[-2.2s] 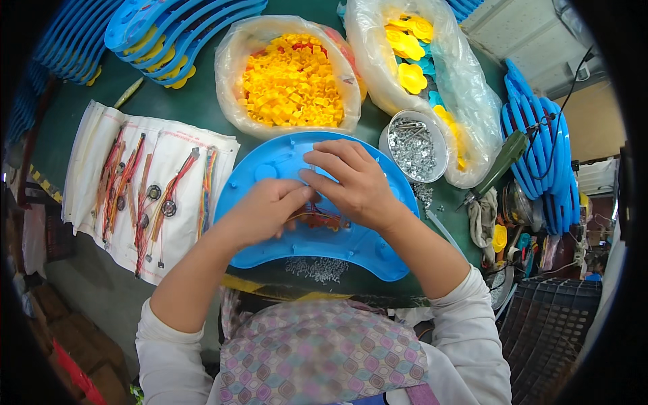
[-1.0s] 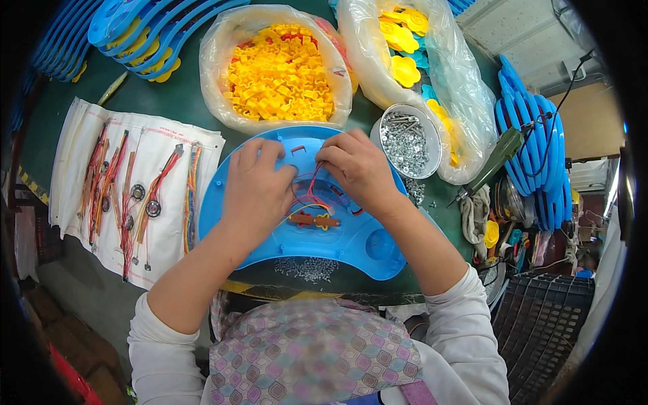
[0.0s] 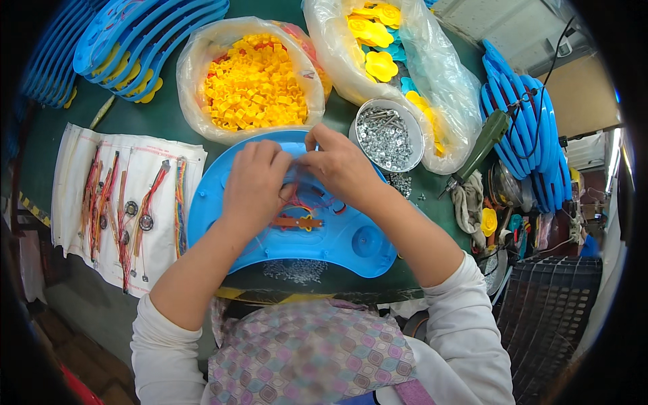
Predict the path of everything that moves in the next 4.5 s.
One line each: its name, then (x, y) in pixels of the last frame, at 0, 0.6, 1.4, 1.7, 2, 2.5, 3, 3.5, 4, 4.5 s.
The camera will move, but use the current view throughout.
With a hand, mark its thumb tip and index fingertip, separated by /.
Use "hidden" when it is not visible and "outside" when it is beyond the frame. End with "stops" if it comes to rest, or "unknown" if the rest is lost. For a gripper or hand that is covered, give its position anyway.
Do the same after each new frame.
blue plastic toy shell: (292, 202) (293, 203) outside outside outside stops
blue plastic toy shell: (529, 109) (529, 109) (529, 109) (529, 109) (529, 109) (529, 109) (529, 109) (529, 109) (551, 138) (568, 128)
circuit strip with wires and speaker: (296, 221) (292, 220) outside (133, 0) outside stops
yellow plastic flower: (381, 66) (381, 66) (381, 66) (377, 69) (392, 53) (232, 163) (208, 253) (209, 249) (213, 257) hidden
teal plastic flower: hidden hidden hidden hidden hidden hidden (391, 44) (392, 112) (352, 242) (352, 242)
left hand: (285, 185)/(289, 167) (268, 196)/(276, 163) (60, 82)/(52, 74) (72, 63)/(76, 63) (113, 60)/(100, 38) (205, 181)/(222, 159) (221, 267)/(209, 242) (214, 258)/(207, 234) (215, 248)/(186, 217) (317, 240)/(313, 194)
right hand: (307, 169)/(305, 162) (324, 184)/(327, 180) (403, 71)/(406, 63) (379, 75)/(395, 64) (391, 63)/(400, 51) (390, 63)/(382, 61) (385, 62)/(382, 52) (400, 109)/(393, 94) (537, 129)/(550, 126) (565, 159)/(568, 165)

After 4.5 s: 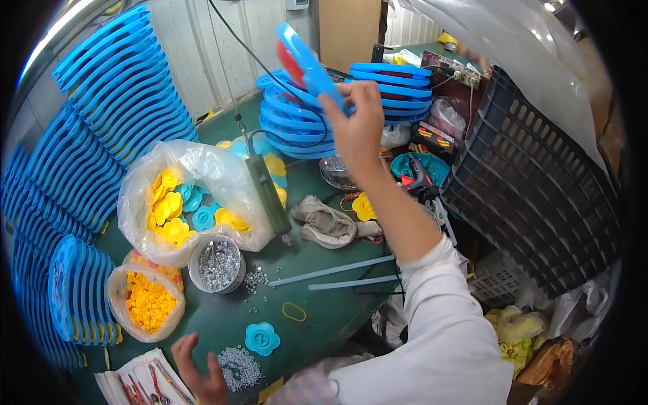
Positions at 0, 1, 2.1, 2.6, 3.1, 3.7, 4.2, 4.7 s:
blue plastic toy shell: (309, 69) (220, 344) (218, 349) (219, 345) (199, 349) stops
clear bag of yellow star pieces: (147, 302) (147, 302) (147, 302) (147, 302) (147, 302) (163, 275) (166, 283) (158, 285)
bag of red and yellow pieces: (157, 264) (157, 264) (157, 264) (157, 264) (157, 264) (136, 284) (122, 298) (122, 299)
left hand: (219, 356)/(194, 336) (199, 397)/(185, 385) (210, 389)/(193, 385) (216, 386)/(190, 378) (177, 343)/(167, 335) (134, 293)/(117, 284) (144, 290)/(140, 279) (147, 281)/(145, 275)
right hand: (320, 98)/(335, 92) (270, 328)/(263, 307) (278, 316)/(264, 289) (276, 318)/(252, 286) (168, 301)/(160, 290) (160, 247)/(152, 231) (160, 270)/(147, 266) (151, 286)/(132, 281)

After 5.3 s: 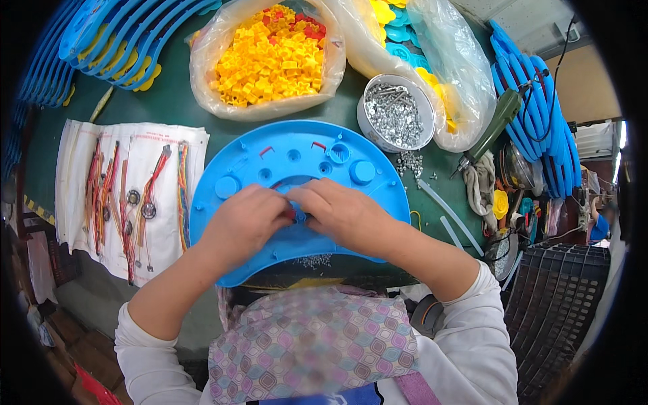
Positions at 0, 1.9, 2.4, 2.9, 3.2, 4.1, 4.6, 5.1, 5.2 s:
red star button: (291, 214) (289, 198) stops
yellow star button: (308, 215) (308, 197) stops
left hand: (285, 220)/(284, 210) (288, 240)/(283, 237) (300, 260)/(299, 254) (287, 217)/(290, 204) (277, 199)/(277, 193) (279, 194)/(277, 188) stops
right hand: (307, 227)/(290, 199) (331, 229)/(332, 224) (316, 194)/(313, 191) (311, 192)/(312, 186) (314, 191)/(317, 188) (313, 191)/(310, 186) stops

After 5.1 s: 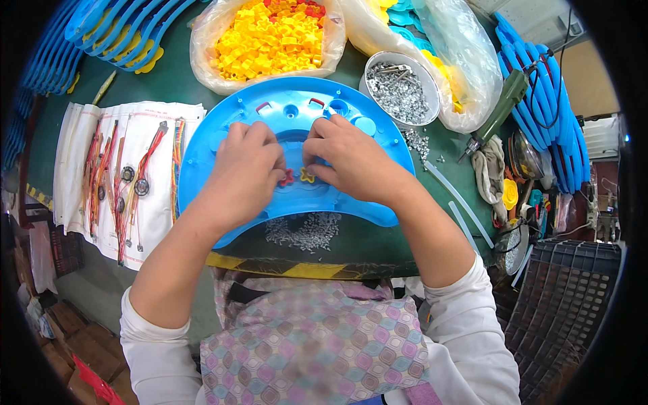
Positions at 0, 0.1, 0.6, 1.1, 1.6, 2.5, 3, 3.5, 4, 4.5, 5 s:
circuit strip with wires and speaker: hidden hidden hidden (86, 169) (74, 187) (84, 214) (118, 233) (133, 164) (108, 167) (176, 184) (186, 198)
red wire harness with speaker: hidden hidden hidden hidden hidden (106, 185) (138, 176) (144, 188) (124, 191) (133, 203) (133, 203)
left hand: (276, 172)/(276, 170) (277, 172)/(276, 168) (276, 174)/(275, 167) (257, 166)/(249, 155) (106, 204)/(103, 208) (78, 198)/(90, 194) (148, 216)/(144, 184) (141, 218)/(123, 192) (119, 215)/(108, 205) (185, 186)/(180, 187) (197, 182)/(198, 194)
right hand: (315, 171)/(312, 165) (316, 171)/(311, 165) (310, 170)/(310, 162) (302, 226)/(302, 214) (228, 210)/(220, 196) (122, 211)/(99, 193) (159, 238)/(159, 230) (172, 186)/(175, 178) (185, 205)/(185, 198) (233, 215)/(222, 194) (230, 224)/(211, 204)

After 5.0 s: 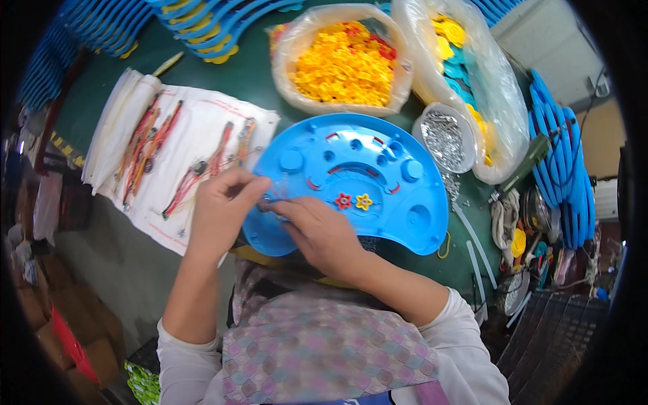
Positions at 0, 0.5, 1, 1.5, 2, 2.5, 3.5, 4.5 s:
circuit strip with wires and speaker: (271, 194) (270, 180) (301, 193) (346, 171) (363, 201) stops
green electric screwdriver: (529, 162) (529, 162) (529, 162) (529, 162) (529, 156) (531, 220) (483, 286) (477, 215)
left hand: (265, 181)/(260, 192) (254, 204)/(255, 181) (236, 200)/(240, 192) (327, 183)/(326, 172) (343, 208)/(345, 200) (345, 207)/(344, 199) (342, 211)/(347, 204) (348, 226)/(349, 215)
right hand: (284, 226)/(274, 204) (286, 219)/(278, 195) (292, 216)/(292, 186) (366, 211)/(383, 182) (516, 162)/(529, 162) (555, 226)/(534, 163) (488, 348)/(466, 222) (503, 274)/(455, 165)

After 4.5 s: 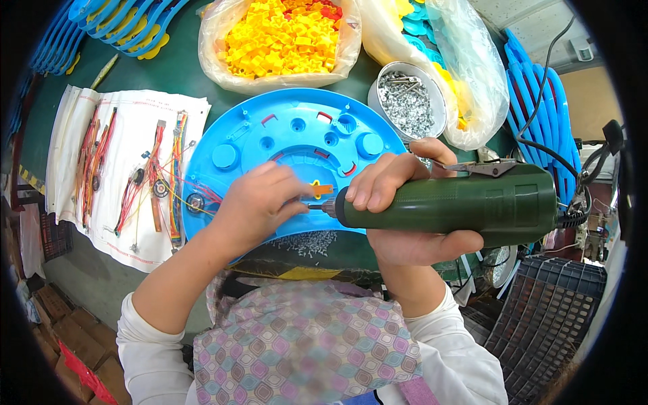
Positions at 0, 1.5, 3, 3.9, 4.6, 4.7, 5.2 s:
circuit strip with wires and speaker: (309, 190) (309, 191) hidden (304, 174) (304, 174) (304, 174) hidden
green electric screwdriver: (451, 205) (474, 186) (359, 211) (363, 291) (453, 290) (460, 282) (416, 171)
left hand: (303, 214)/(301, 202) (303, 199)/(306, 186) (270, 196)/(271, 189) (273, 223)/(272, 211) (292, 220)/(293, 211) (294, 205)/(294, 196) (290, 183)/(289, 177)
right hand: (488, 272)/(418, 136) (440, 251)/(371, 128) (356, 277)/(280, 140) (400, 313)/(340, 177) (480, 312)/(402, 144) (482, 295)/(387, 117) (380, 229)/(328, 106)

